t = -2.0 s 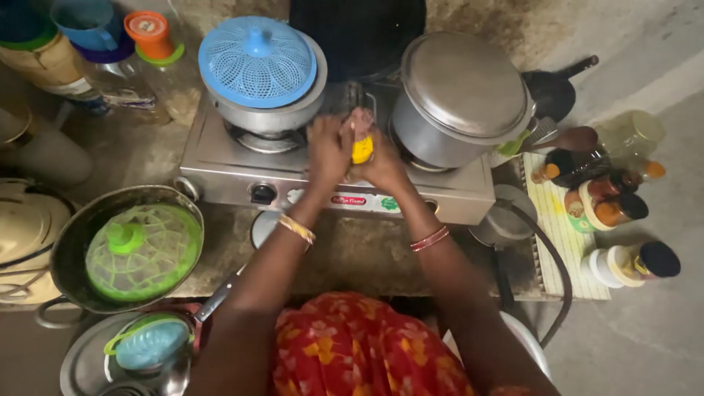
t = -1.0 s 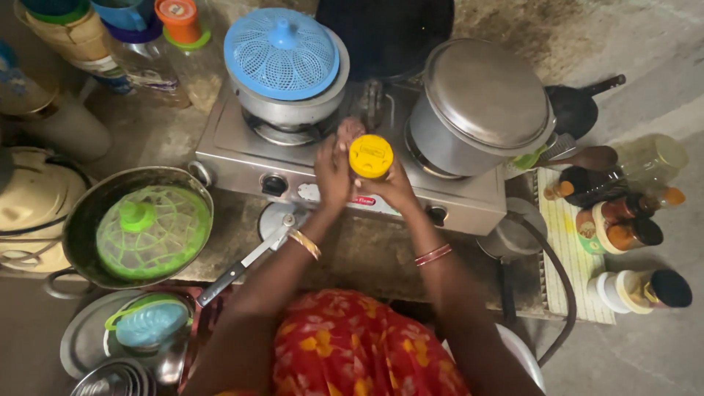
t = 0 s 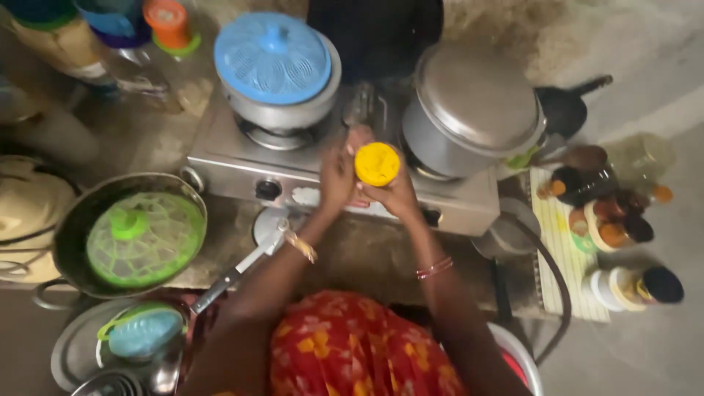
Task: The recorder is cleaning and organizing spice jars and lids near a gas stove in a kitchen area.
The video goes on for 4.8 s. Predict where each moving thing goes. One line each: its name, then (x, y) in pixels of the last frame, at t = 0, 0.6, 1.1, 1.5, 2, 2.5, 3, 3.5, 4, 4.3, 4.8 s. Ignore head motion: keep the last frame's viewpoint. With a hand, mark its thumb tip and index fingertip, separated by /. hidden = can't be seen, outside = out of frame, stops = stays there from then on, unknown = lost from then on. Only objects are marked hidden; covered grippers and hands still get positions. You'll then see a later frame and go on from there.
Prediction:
spice jar with yellow lid: (376, 167) (373, 170) (366, 175) (370, 173) (375, 172) (373, 171) (371, 171) (370, 191) (383, 162) (362, 202) (378, 165)
pinkish-brown wiping cloth: (356, 143) (346, 168) (345, 148) (371, 159) (372, 135) (375, 154) (339, 187) (345, 156) (356, 217) (323, 180) (334, 177)
left hand: (350, 150)/(347, 148) (345, 169)/(339, 148) (343, 160)/(341, 145) (380, 191)/(398, 179) (371, 163)/(383, 149) (362, 183)/(373, 169) (343, 173)/(342, 159) (326, 153)/(352, 148) (342, 175)/(361, 176) (305, 160)/(336, 153) (312, 151)/(343, 152)
right hand: (360, 186)/(381, 146) (361, 189)/(377, 151) (355, 195)/(372, 154) (359, 183)/(365, 159) (354, 192)/(374, 149) (354, 191)/(363, 149) (353, 190)/(389, 149) (369, 210)/(384, 176) (372, 180)/(381, 160) (357, 224)/(361, 177) (365, 183)/(385, 149)

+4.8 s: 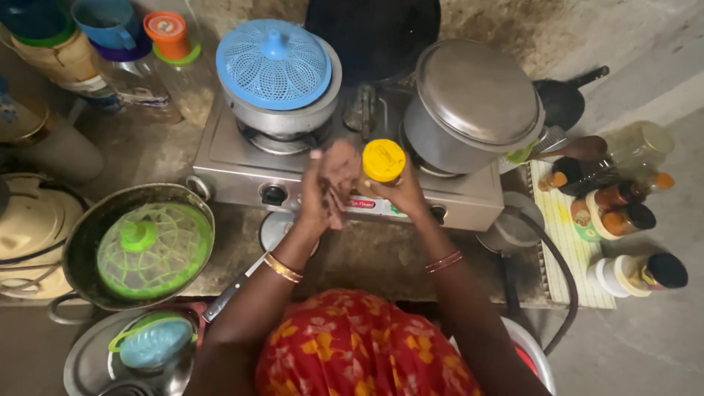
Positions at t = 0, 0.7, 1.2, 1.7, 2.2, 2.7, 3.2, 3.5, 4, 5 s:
spice jar with yellow lid: (382, 165) hidden hidden (388, 150) (386, 157) (394, 156) (393, 153) (391, 155) (417, 191) (397, 273)
pinkish-brown wiping cloth: (339, 178) (364, 166) (383, 164) (365, 174) (358, 190) (366, 195) (356, 205) (364, 201) (401, 247) (314, 289)
left hand: (316, 154)/(346, 153) (397, 143)/(391, 143) (403, 143)/(406, 132) (372, 160)/(362, 135) (354, 160)/(353, 146) (367, 172)/(365, 150) (356, 176)/(360, 161) (357, 172)/(360, 157) (376, 201)/(385, 187) (290, 264)/(309, 278)
right hand: (369, 183)/(388, 148) (376, 178)/(382, 144) (384, 161)/(391, 137) (374, 166)/(386, 144) (377, 178)/(410, 138) (376, 173)/(406, 134) (376, 170)/(405, 134) (375, 172)/(404, 138) (413, 204)/(423, 179) (395, 296)/(427, 267)

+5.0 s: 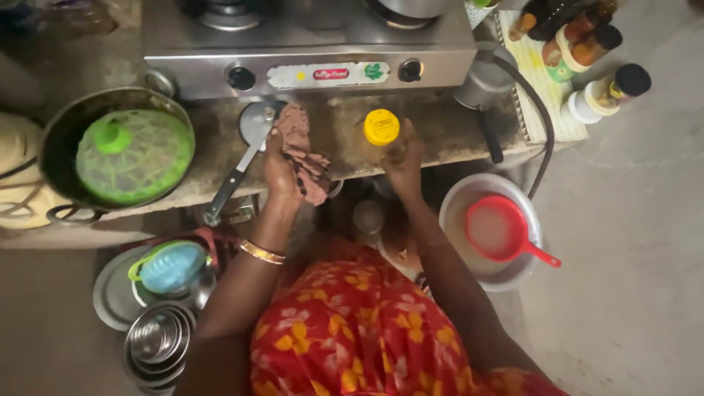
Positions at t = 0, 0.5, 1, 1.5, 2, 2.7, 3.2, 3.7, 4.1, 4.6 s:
pinkish-brown wiping cloth: (303, 154) (424, 146) (383, 141) (400, 142) (394, 145) (397, 142) (413, 155) (402, 140) (416, 162) (403, 142)
left hand: (274, 131)/(296, 145) (351, 149)/(350, 129) (379, 148)/(365, 108) (393, 158)/(387, 128) (395, 150)/(378, 125) (397, 153)/(381, 126) (396, 149)/(381, 122) (398, 157)/(383, 127) (397, 153)/(374, 124) (393, 153)/(375, 124)
right hand: (382, 158)/(409, 122) (432, 136)/(428, 124) (376, 147)/(370, 123) (399, 145)/(394, 126) (400, 151)/(390, 131) (400, 140)/(397, 123) (420, 149)/(407, 133) (398, 154)/(386, 136) (409, 146)/(403, 130) (398, 150)/(389, 136)

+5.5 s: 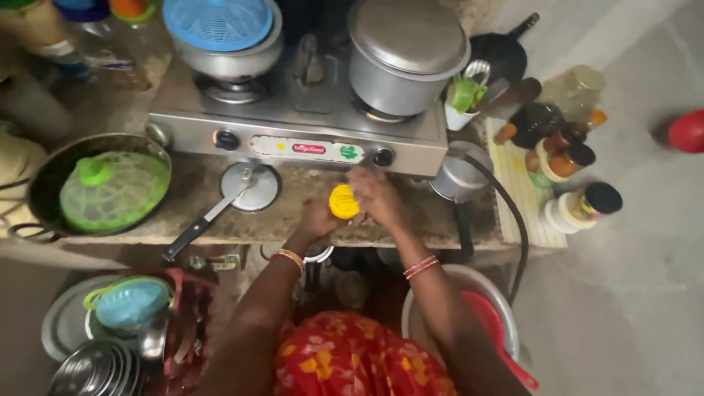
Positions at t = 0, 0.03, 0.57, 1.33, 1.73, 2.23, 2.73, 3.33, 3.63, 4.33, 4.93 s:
spice jar with yellow lid: (343, 204) (344, 204) (341, 204) (339, 198) (338, 192) (339, 193) (340, 190) (336, 202) (328, 242) outside (210, 343)
pinkish-brown wiping cloth: (361, 194) (358, 195) (346, 204) (351, 196) (356, 204) (358, 207) (355, 205) (358, 214) (348, 267) outside outside
left hand: (350, 219)/(345, 187) (350, 220)/(345, 188) (351, 220)/(341, 185) (344, 214)/(342, 181) (347, 209)/(337, 168) (341, 209)/(342, 173) (344, 205)/(346, 169) (344, 218)/(341, 174) (338, 255)/(331, 204) outside/(292, 324) (237, 383)/(187, 327)
right hand: (357, 198)/(356, 175) (351, 201)/(349, 179) (350, 214)/(337, 198) (351, 191)/(344, 172) (353, 199)/(356, 185) (354, 199)/(356, 183) (354, 194)/(358, 179) (355, 205)/(358, 195) (353, 246)/(353, 235) (345, 354)/(330, 336) (270, 391)/(260, 370)

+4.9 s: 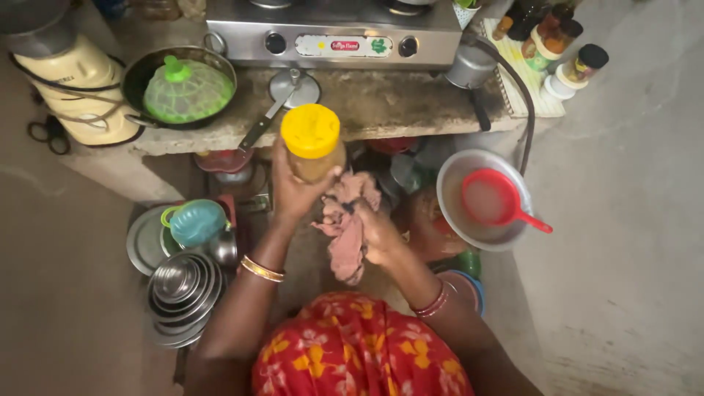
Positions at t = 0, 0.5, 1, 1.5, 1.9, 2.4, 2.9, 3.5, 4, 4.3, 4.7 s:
spice jar with yellow lid: (313, 145) (348, 160) (353, 177) (357, 189) (370, 164) (370, 165) (381, 171) (380, 157) (367, 150) (360, 115) (378, 92)
pinkish-brown wiping cloth: (348, 225) (380, 171) (388, 157) (383, 201) (404, 189) (405, 161) (416, 167) (414, 152) (399, 150) (391, 115) (394, 99)
left hand: (338, 176)/(293, 135) (315, 156)/(315, 138) (327, 169)/(333, 145) (350, 164)/(364, 155) (368, 168)/(348, 126) (331, 153)/(351, 134) (372, 169)/(360, 139) (352, 152)/(366, 142) (341, 149)/(363, 140) (328, 113)/(347, 110) (353, 98)/(354, 91)
right hand: (361, 190)/(346, 187) (369, 167)/(380, 135) (383, 165)/(383, 145) (384, 217)/(364, 192) (394, 132)/(381, 131) (387, 145)/(385, 129) (401, 141)/(395, 141) (400, 169)/(406, 121) (392, 159)/(401, 112) (375, 126)/(382, 80) (380, 95)/(398, 70)

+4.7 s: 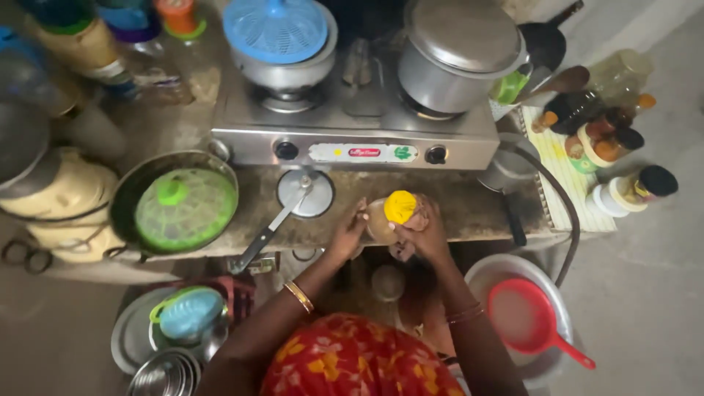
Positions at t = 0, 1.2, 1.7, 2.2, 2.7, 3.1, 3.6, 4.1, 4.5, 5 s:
spice jar with yellow lid: (392, 215) (491, 172) (544, 119) (661, 5) outside outside outside outside hidden hidden
pinkish-brown wiping cloth: (410, 229) (508, 193) (496, 194) (568, 182) (576, 179) (574, 183) (565, 196) (560, 208) (547, 187) (452, 172)
small black-lidded jar of orange spice: (619, 143) (619, 143) (619, 143) (619, 143) (619, 143) (619, 143) (619, 143) (609, 120) (494, 164) (433, 179)
left hand: (364, 216)/(365, 202) (486, 188)/(478, 164) (536, 153)/(536, 110) (664, 29)/outside (658, 17)/outside (638, 49)/(641, 12) (610, 137)/(625, 113) (603, 131)/(625, 105) (499, 178)/(498, 140) (443, 190)/(436, 159)
right hand: (394, 225)/(414, 195) (492, 194)/(514, 161) (546, 163)/(512, 158) (582, 165)/(570, 166) (587, 163)/(574, 161) (583, 169)/(566, 168) (573, 182)/(561, 180) (572, 196)/(560, 195) (568, 173)/(542, 173) (454, 183)/(449, 161)

